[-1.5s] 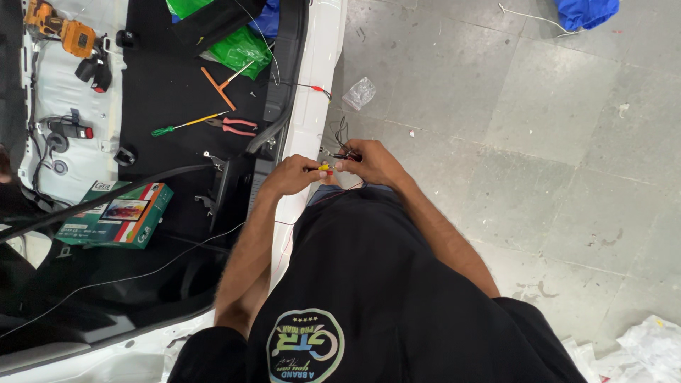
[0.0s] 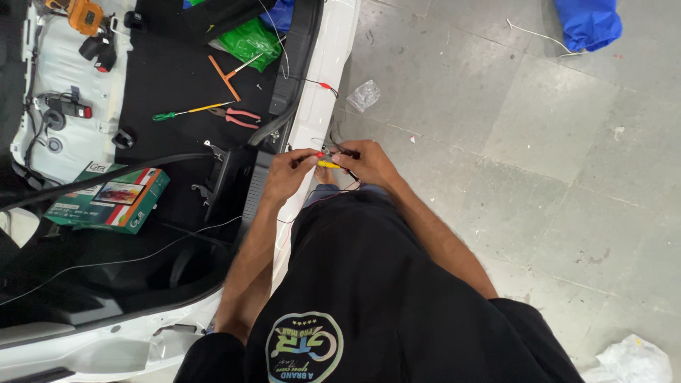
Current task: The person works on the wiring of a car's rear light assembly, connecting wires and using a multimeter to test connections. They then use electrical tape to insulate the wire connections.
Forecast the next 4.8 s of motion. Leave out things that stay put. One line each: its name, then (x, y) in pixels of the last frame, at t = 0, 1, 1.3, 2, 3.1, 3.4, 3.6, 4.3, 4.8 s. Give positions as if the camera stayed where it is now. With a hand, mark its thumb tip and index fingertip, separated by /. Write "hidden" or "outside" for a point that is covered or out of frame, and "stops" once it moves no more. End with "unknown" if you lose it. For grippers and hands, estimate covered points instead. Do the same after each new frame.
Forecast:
red and black wire harness with yellow RCA plug: (337, 166) (333, 168) (337, 176) (342, 178) (308, 187) (298, 186) (300, 181) (303, 196) (300, 185)
short black cable with red and yellow sockets: (320, 160) (319, 164) (326, 173) (331, 175) (296, 183) (286, 183) (290, 179) (293, 196) (291, 185)
left hand: (316, 160)/(319, 155) (315, 162)/(317, 159) (322, 172)/(322, 169) (327, 177)/(327, 172) (290, 175)/(295, 181) (278, 174)/(282, 183) (283, 169)/(288, 180) (286, 192)/(292, 195) (285, 182)/(294, 186)
right hand: (336, 159)/(336, 157) (331, 159)/(339, 144) (337, 179)/(337, 167) (339, 173)/(336, 170) (323, 187)/(315, 172) (323, 183)/(326, 173) (315, 177)/(308, 165) (313, 166)/(313, 167) (304, 180)/(303, 180)

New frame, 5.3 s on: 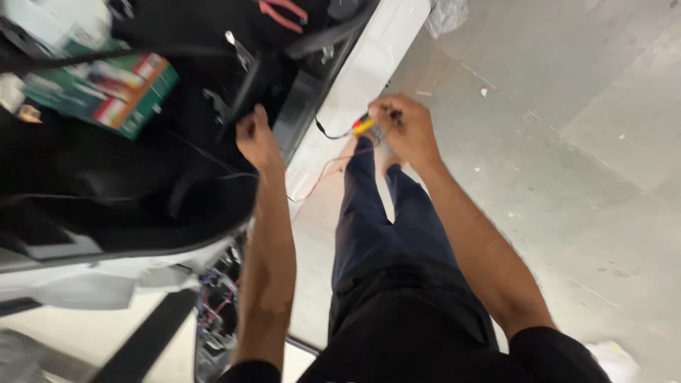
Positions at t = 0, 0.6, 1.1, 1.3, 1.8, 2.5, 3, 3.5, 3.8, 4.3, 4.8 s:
red and black wire harness with yellow RCA plug: (371, 122) (334, 79) (331, 76) (329, 73) (327, 71) (323, 70) (327, 68) (327, 70) (328, 70) (336, 76) (344, 86)
short black cable with red and yellow sockets: (358, 128) (328, 92) (326, 88) (325, 85) (323, 85) (320, 84) (324, 81) (324, 82) (325, 82) (332, 88) (341, 99)
left hand: (262, 111)/(261, 117) (268, 100)/(273, 106) (266, 97)/(273, 104) (265, 96)/(272, 103) (264, 96)/(273, 102) (263, 94)/(271, 101) (264, 94)/(271, 101) (265, 95)/(273, 102) (266, 96)/(274, 101) (272, 94)/(280, 104) (274, 101)/(280, 107)
right hand: (373, 111)/(372, 108) (329, 55)/(333, 50) (325, 53)/(333, 45) (322, 50)/(329, 43) (319, 51)/(324, 43) (317, 49)/(324, 42) (320, 47)/(325, 41) (321, 48)/(328, 43) (322, 48)/(328, 42) (331, 56)/(338, 47) (339, 66)/(350, 52)

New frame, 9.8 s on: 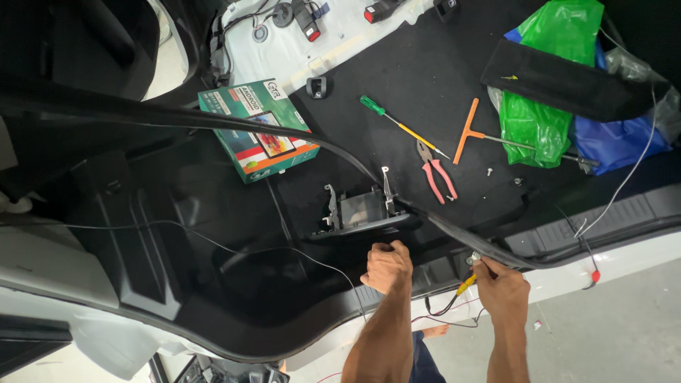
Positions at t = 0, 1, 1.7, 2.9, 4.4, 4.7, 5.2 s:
red and black wire harness with yellow RCA plug: (470, 281) (478, 286) (474, 335) (501, 375) outside (554, 356) (547, 354)
short black cable with red and yellow sockets: (461, 288) (460, 291) (455, 316) (476, 309) (406, 283) (451, 271) (451, 271)
left hand: (393, 243)/(392, 250) (393, 225)/(391, 233) (398, 225)/(397, 227) (476, 354)/(488, 356) (408, 320)/(420, 317) (465, 334)/(467, 328) (444, 358)/(436, 332)
right hand: (477, 262)/(482, 257) (492, 274)/(492, 270) (488, 346)/(490, 330) outside/(512, 364) outside/(550, 367) (575, 377)/(559, 353) outside/(555, 376)

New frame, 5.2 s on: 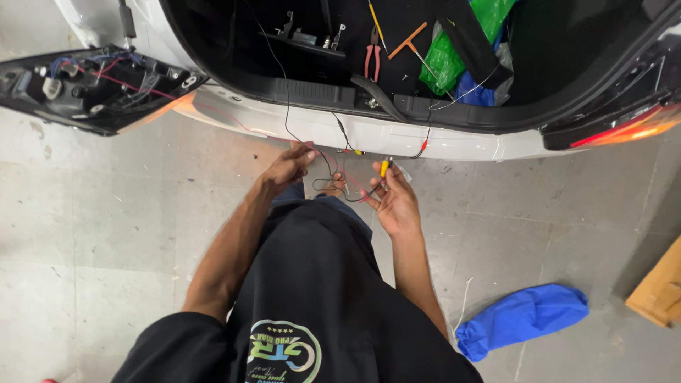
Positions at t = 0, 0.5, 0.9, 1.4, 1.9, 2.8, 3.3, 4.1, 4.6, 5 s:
red and black wire harness with yellow RCA plug: (383, 170) (376, 160) (296, 172) (276, 192) (249, 187) (238, 229) (207, 235) (257, 224) (318, 202) (324, 181)
left hand: (311, 157)/(313, 149) (301, 196)/(304, 198) (301, 192)/(305, 171) (256, 176)/(256, 181) (131, 167)/(148, 172) (221, 225)/(226, 214) (206, 241)/(212, 230) (230, 210)/(236, 197) (317, 210)/(317, 209) (322, 188)/(320, 188)
right hand: (392, 173)/(387, 166) (388, 151)/(376, 152) (324, 169)/(306, 172) (297, 185)/(285, 180) (303, 182)/(304, 183) (262, 229)/(267, 221) (210, 253)/(218, 228) (267, 233)/(269, 227) (326, 214)/(327, 213) (364, 204)/(365, 205)

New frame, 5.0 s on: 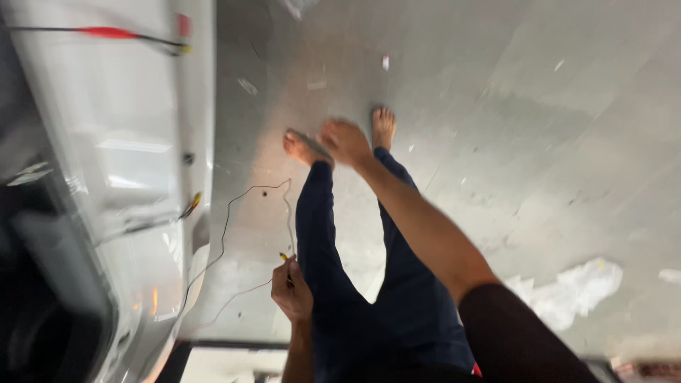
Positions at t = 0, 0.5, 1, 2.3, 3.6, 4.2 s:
red and black wire harness with yellow RCA plug: (284, 259) (312, 244) (316, 248) (244, 238) (176, 375) outside
left hand: (294, 265)/(296, 258) (307, 234)/(308, 232) (313, 250)/(312, 244) (244, 243)/(248, 240) outside/(181, 371) outside
right hand: (323, 137)/(326, 131) (317, 58)/(318, 54) (324, 214)/(319, 210) (251, 137)/(250, 137) outside outside

